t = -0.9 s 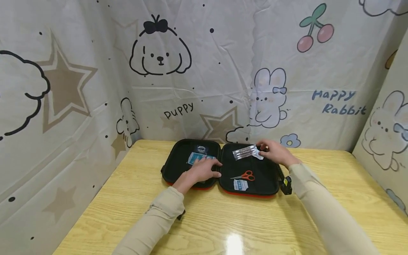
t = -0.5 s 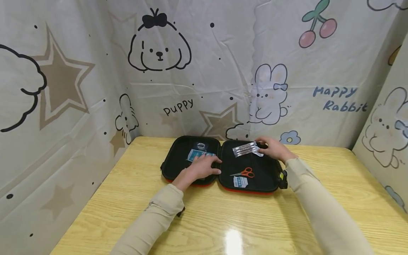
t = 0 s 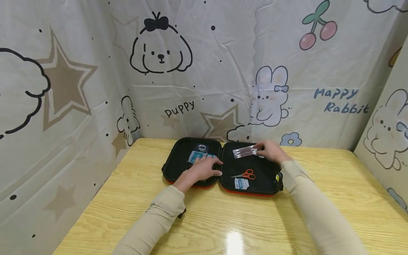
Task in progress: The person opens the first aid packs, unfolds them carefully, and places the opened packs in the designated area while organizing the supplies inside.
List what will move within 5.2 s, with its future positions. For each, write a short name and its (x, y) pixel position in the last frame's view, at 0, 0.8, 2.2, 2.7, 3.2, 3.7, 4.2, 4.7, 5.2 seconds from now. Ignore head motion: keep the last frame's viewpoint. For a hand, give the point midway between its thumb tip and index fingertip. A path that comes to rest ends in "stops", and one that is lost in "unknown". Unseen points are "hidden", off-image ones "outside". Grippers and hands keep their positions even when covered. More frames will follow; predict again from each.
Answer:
clear pack of cotton swabs: (245, 152) (250, 147) (267, 158) (266, 163) (256, 164) (249, 164) (244, 165) stops
right hand: (253, 150) (259, 144) (274, 154) (274, 161) (265, 164) (258, 165) (254, 166) (253, 165) (256, 159)

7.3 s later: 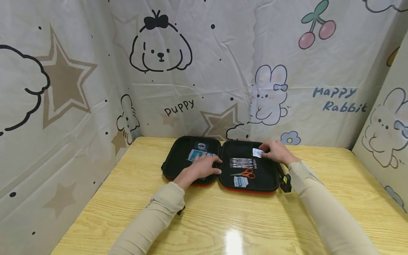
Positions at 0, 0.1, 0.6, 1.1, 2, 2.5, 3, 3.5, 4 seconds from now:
small white square packet: (258, 152) (258, 153) (258, 153) (257, 154) (249, 156) (246, 153) (242, 149) stops
right hand: (259, 151) (259, 151) (258, 153) (258, 155) (252, 156) (251, 151) (247, 151) stops

